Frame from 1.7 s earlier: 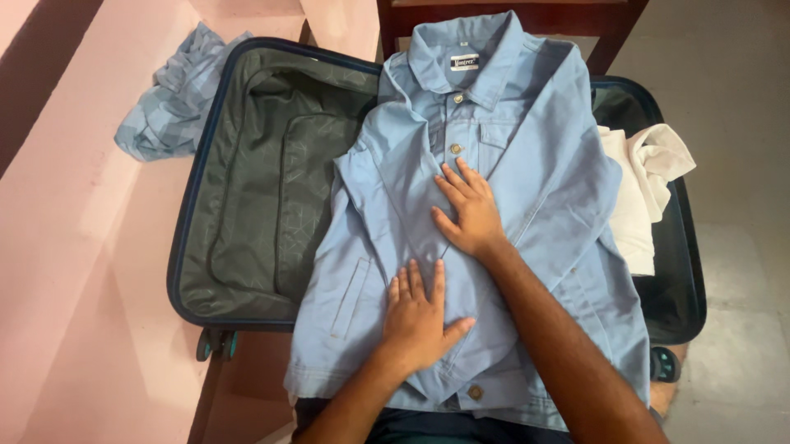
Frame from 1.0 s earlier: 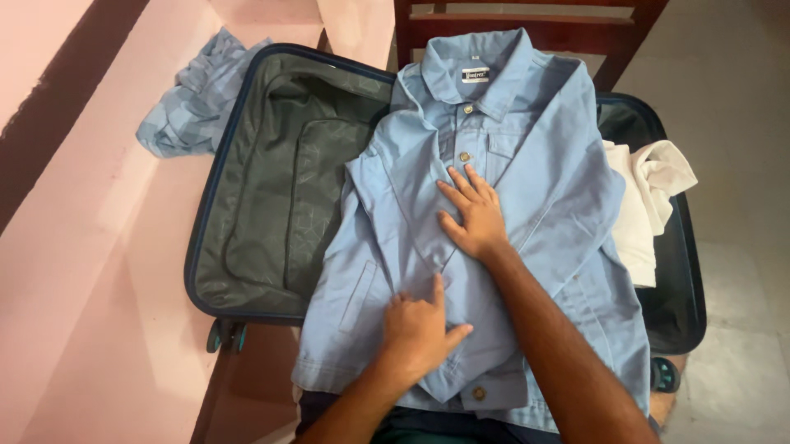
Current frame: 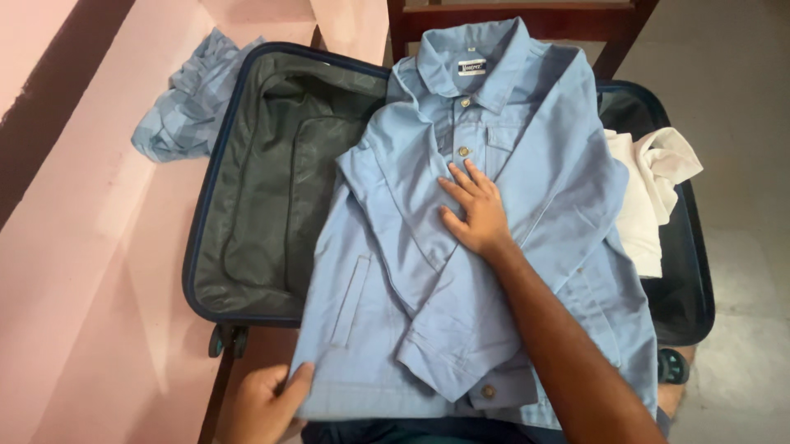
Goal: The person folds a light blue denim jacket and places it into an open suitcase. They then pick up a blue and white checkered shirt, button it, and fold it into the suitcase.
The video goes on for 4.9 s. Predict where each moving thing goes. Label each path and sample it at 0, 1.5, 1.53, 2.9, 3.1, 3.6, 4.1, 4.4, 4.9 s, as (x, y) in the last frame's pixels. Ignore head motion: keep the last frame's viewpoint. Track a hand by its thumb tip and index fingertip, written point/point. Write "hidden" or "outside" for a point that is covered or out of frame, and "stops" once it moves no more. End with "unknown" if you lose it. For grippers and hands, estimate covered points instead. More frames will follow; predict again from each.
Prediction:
light blue denim jacket: (481, 228) (502, 230) (502, 232) (502, 228) (499, 228) (516, 227) (535, 230) (539, 223) (536, 221)
left hand: (309, 370)/(306, 402) (440, 392)/(424, 329) (443, 399)/(427, 332) (379, 159)/(361, 166) (371, 153)/(366, 161) (450, 95)/(431, 90) (622, 146)/(606, 136) (535, 158)/(530, 145) (482, 186)/(450, 173)
right hand: (442, 211)/(441, 181) (392, 317)/(401, 288) (396, 318)/(404, 289) (405, 322)/(415, 296) (409, 325)/(413, 300) (452, 395)/(461, 338) (572, 382)/(602, 354) (598, 371)/(627, 355) (566, 385)/(596, 357)

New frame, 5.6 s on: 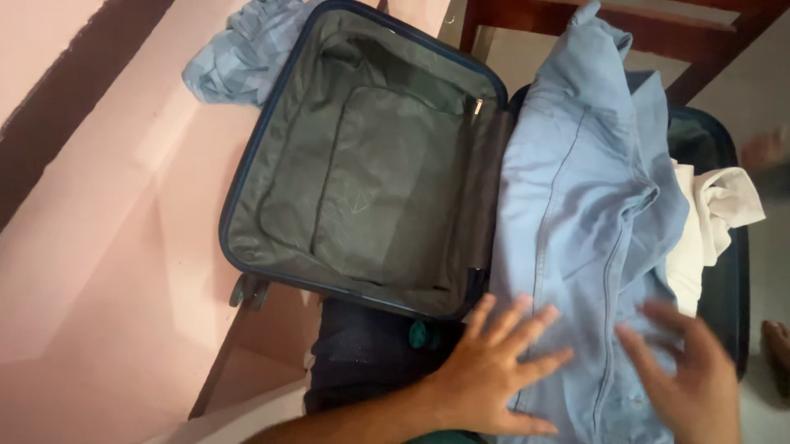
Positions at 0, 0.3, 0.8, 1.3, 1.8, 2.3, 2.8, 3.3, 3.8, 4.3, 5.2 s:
light blue denim jacket: (585, 241) (578, 229) (598, 207) (590, 215) (590, 217) (588, 245) (606, 239) (600, 236) (582, 243) (580, 240) (577, 237)
left hand: (549, 432)/(558, 354) (521, 434)/(555, 387) (525, 408)/(556, 396) (520, 426)/(544, 417) (496, 338)/(486, 300) (499, 332)/(486, 291) (521, 399)/(533, 336) (534, 416)/(516, 360) (497, 392)/(457, 315) (557, 383)/(555, 319) (532, 416)/(566, 401)
right hand: (621, 336)/(646, 311) (584, 112)/(640, 80) (678, 43)/(688, 40) (603, 87)/(658, 42) (625, 292)/(664, 299) (609, 424)/(633, 425) (651, 420)/(685, 427) (631, 412)/(674, 416) (592, 424)/(622, 403) (669, 195)/(696, 195) (641, 135)/(692, 116)

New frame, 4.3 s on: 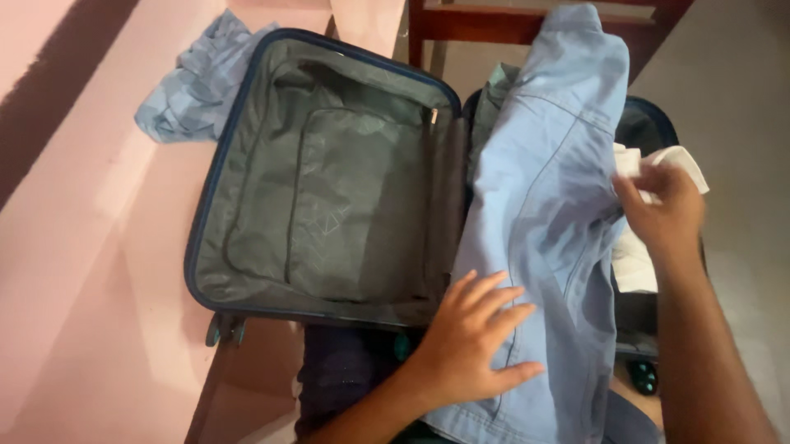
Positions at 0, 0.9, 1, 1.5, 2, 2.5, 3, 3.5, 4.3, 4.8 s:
light blue denim jacket: (543, 232) (543, 229) (540, 225) (542, 233) (538, 233) (540, 231) (533, 225) (541, 227) (546, 255) (552, 253)
left hand: (536, 372)/(527, 310) (522, 408)/(552, 388) (523, 408)/(553, 392) (528, 433)/(553, 404) (533, 427)/(558, 406) (526, 426)/(541, 418) (528, 424)/(547, 414) unknown
right hand: (618, 179)/(642, 176) (589, 126)/(631, 104) (593, 112)/(610, 79) (531, 88)/(553, 69) (516, 91)/(534, 68) (533, 97)/(556, 76) (527, 92)/(533, 63) (517, 86)/(532, 66) (597, 380)/(582, 363) (624, 415)/(584, 386)

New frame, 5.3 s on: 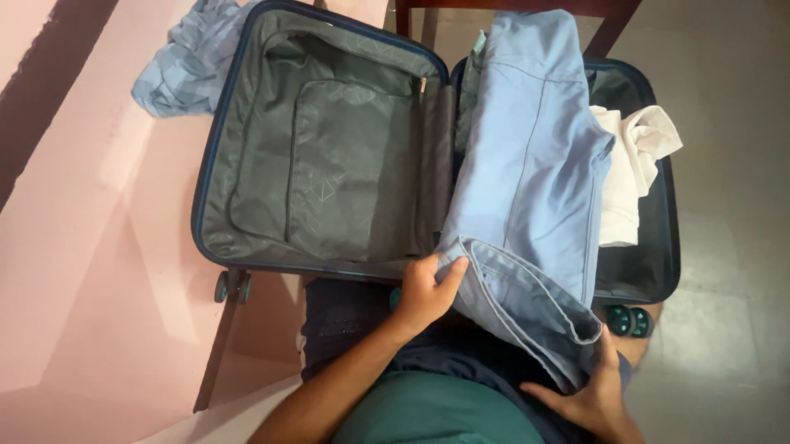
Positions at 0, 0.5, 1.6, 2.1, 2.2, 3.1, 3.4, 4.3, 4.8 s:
light blue denim jacket: (531, 191) (532, 195) (528, 199) (529, 186) (528, 180) (534, 175) (531, 168) (538, 149) (532, 140)
left hand: (465, 264)/(462, 262) (472, 320)/(469, 282) (440, 382)/(450, 302) (475, 345)/(469, 296) (478, 323)/(462, 276) (483, 222)/(458, 242) (484, 217)/(463, 234) (458, 228)/(458, 225) (491, 247)/(460, 228)
right hand: (530, 392)/(604, 326) (571, 348)/(581, 330) (583, 350)/(589, 337) (569, 298)/(581, 302) (571, 291)/(583, 302) (497, 303)/(518, 253) (488, 292)/(510, 228) (547, 225)/(581, 177) (521, 207)/(512, 167)

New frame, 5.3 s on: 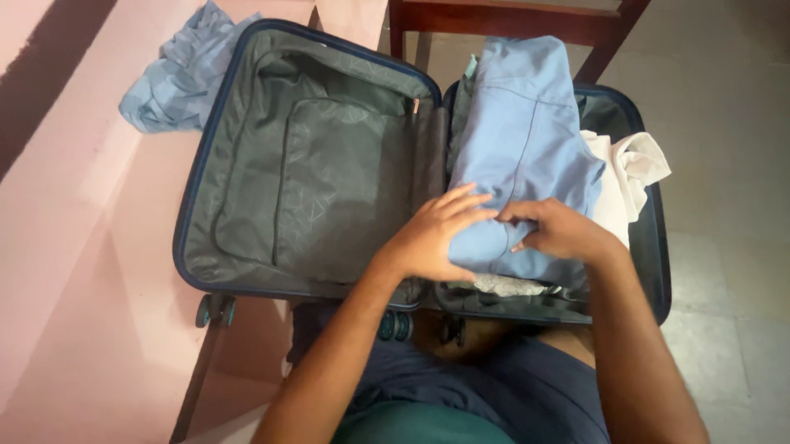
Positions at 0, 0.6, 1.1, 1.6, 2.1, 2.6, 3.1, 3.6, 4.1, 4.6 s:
light blue denim jacket: (521, 166) (520, 157) (523, 137) (523, 128) (520, 129) (522, 129) (523, 128) (523, 120) (601, 78) (614, 127)
left hand: (468, 278)/(492, 211) (482, 229)/(455, 182) (491, 165)/(451, 156) (495, 202)/(450, 153) (493, 201)/(450, 154) (493, 203)/(450, 154) (499, 206)/(449, 150) (500, 212)/(450, 163) (501, 214)/(487, 181) (499, 214)/(486, 183)
right hand: (517, 249)/(499, 218) (519, 209)/(520, 180) (486, 228)/(508, 161) (495, 220)/(512, 171) (498, 220)/(515, 182) (498, 220)/(514, 184) (491, 217)/(496, 145) (531, 168)/(547, 106) (606, 100)/(666, 28) (624, 166)/(693, 94)

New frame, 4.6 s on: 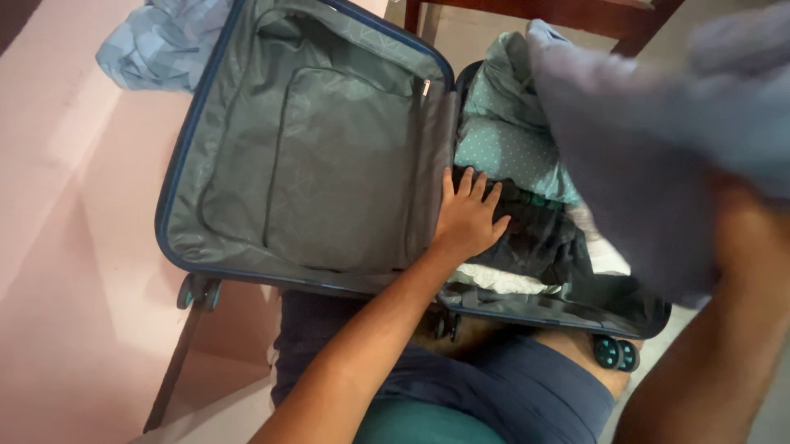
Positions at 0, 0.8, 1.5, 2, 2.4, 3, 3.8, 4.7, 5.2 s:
light blue denim jacket: (660, 142) (526, 210) (523, 216) (530, 232) (518, 236) (539, 280) (532, 253) (543, 237) (571, 262)
left hand: (508, 218)/(497, 182) (481, 141)/(480, 143) (523, 196)/(543, 141) (521, 290)/(526, 215) (499, 256)/(511, 232) (507, 248)/(522, 226) (518, 235)/(511, 198) (534, 206)/(498, 180) (524, 213)/(486, 207)
right hand: (667, 187)/(765, 112) (533, 311)/(547, 241) (499, 294)/(459, 237) (506, 253)/(509, 212) (522, 310)/(534, 245) (563, 315)/(582, 299) (546, 233)/(568, 204) (496, 249)/(520, 179) (531, 309)/(528, 245)

